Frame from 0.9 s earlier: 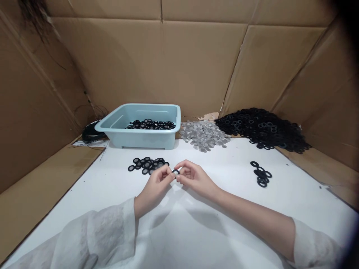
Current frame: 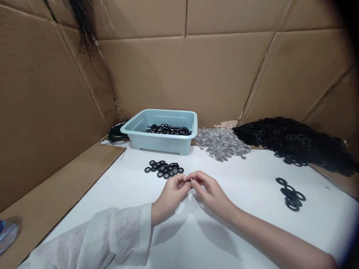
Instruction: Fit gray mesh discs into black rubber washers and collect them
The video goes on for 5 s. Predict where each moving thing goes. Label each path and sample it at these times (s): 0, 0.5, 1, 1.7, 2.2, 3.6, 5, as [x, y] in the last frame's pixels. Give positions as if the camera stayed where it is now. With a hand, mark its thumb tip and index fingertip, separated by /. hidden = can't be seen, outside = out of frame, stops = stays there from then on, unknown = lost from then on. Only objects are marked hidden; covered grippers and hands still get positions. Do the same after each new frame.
black rubber washer: [190, 183] [193, 190] [190, 186] [192, 189] [194, 191] hidden hidden
black rubber washer: hidden hidden hidden hidden hidden [206, 196] [195, 192]
left hand: [193, 182]/[192, 186] [195, 188]/[192, 194] [191, 186]/[191, 191] [193, 189]/[190, 195] [192, 191]/[192, 196] [201, 195]/[202, 197] [195, 189]/[195, 194]
right hand: [192, 181]/[186, 181] [194, 186]/[188, 191] [195, 187]/[188, 186] [195, 187]/[188, 189] [197, 185]/[188, 189] [208, 202]/[199, 193] unknown

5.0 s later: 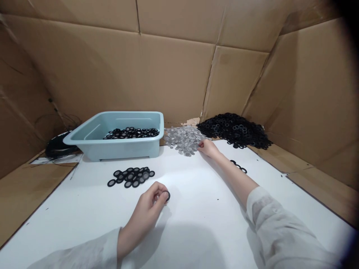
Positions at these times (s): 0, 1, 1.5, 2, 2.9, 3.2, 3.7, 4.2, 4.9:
black rubber washer: [167, 196] [157, 186] [162, 188] [165, 191] [164, 192] [165, 190] [165, 192] [167, 195] [165, 191]
gray mesh disc: hidden [174, 168] [162, 190] [164, 193] [164, 194] [165, 192] [165, 194] [166, 196] [166, 192]
left hand: [167, 192]/[167, 198] [157, 184]/[160, 184] [160, 190]/[163, 185] [162, 190]/[164, 194] [160, 194]/[159, 196] [163, 191]/[160, 198] [163, 189]/[162, 198] [166, 193]/[164, 199] [164, 189]/[162, 197]

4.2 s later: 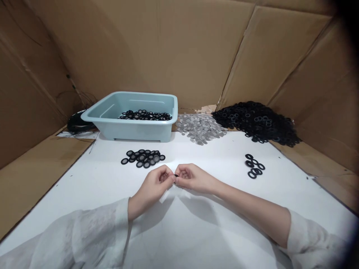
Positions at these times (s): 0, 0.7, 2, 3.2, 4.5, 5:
left hand: [175, 176]/[173, 182] [173, 173]/[171, 180] [173, 170]/[170, 179] [173, 168]/[170, 179] [174, 174]/[168, 181] [174, 173]/[167, 180]
right hand: [173, 182]/[177, 182] [174, 174]/[178, 177] [174, 178]/[177, 179] [173, 177]/[177, 178] [175, 173]/[177, 177] [173, 172]/[176, 174]

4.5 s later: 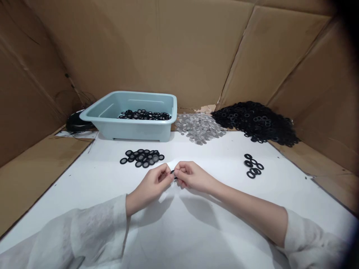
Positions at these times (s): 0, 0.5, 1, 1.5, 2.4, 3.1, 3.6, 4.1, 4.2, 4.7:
black rubber washer: [251, 175] [251, 175] [251, 175] [251, 175] [251, 175] [251, 175] [250, 172] [250, 169] [249, 170] [196, 175]
left hand: [173, 173]/[167, 181] [173, 172]/[165, 180] [173, 171]/[170, 177] [171, 173]/[171, 176] [171, 179]/[169, 184] [170, 180]/[169, 184] [146, 151]/[146, 148] [161, 161]/[162, 164] [163, 163]/[165, 166] [181, 178]/[184, 179]
right hand: [173, 173]/[176, 177] [172, 171]/[174, 173] [172, 177]/[166, 171] [174, 171]/[166, 171] [176, 175]/[167, 178] [176, 175]/[168, 180] [239, 164]/[237, 162] [249, 169]/[246, 169] [251, 169]/[247, 170] [197, 178]/[192, 169]

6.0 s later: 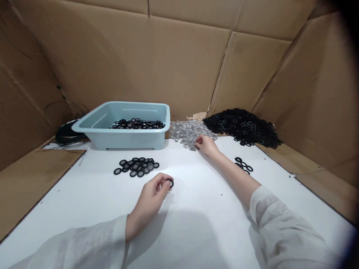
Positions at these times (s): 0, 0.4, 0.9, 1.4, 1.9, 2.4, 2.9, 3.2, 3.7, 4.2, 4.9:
black rubber washer: [169, 182] [169, 182] [168, 181] [163, 177] [161, 175] [165, 176] [166, 179] [166, 178] [164, 176] [166, 184] [168, 178]
gray mesh disc: hidden hidden [196, 143] [186, 147] [166, 176] [167, 177] [167, 181] [167, 179] [166, 176] [167, 184] [169, 179]
left hand: [171, 181]/[172, 184] [170, 180]/[173, 183] [169, 180]/[172, 182] [165, 176]/[167, 179] [163, 174]/[165, 178] [165, 175]/[168, 172] [169, 178]/[167, 182] [166, 179]/[163, 185] [164, 174]/[162, 184] [166, 174]/[164, 188] [168, 178]/[162, 185]
right hand: [196, 144]/[196, 142] [197, 143]/[196, 139] [196, 143]/[197, 138] [186, 147]/[190, 149] [169, 177]/[167, 180] [166, 179]/[166, 173] [166, 181]/[170, 183] [167, 178]/[170, 180] [167, 175]/[170, 180] [164, 190]/[170, 187] [167, 177]/[171, 179]

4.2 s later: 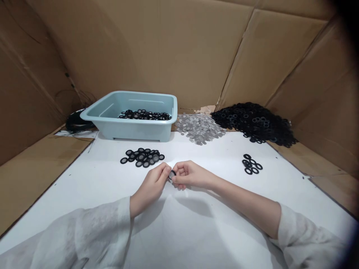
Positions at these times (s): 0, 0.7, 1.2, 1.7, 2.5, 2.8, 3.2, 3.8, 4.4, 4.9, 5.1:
black rubber washer: [172, 176] [174, 170] [171, 174] [172, 173] [175, 174] [174, 172] [172, 172] [174, 170] [171, 168] [171, 167] [172, 170]
gray mesh disc: [172, 176] [174, 170] [171, 174] [172, 174] [175, 174] [174, 172] [172, 172] [174, 171] [171, 169] [171, 168] hidden
right hand: [169, 181]/[175, 179] [173, 169]/[176, 172] [171, 173]/[174, 175] [176, 173]/[177, 176] [173, 172]/[176, 175] [175, 170]/[177, 173] [172, 172]/[175, 175] [172, 168]/[177, 173] [172, 169]/[167, 166] [171, 171]/[165, 165] [173, 170]/[164, 168]

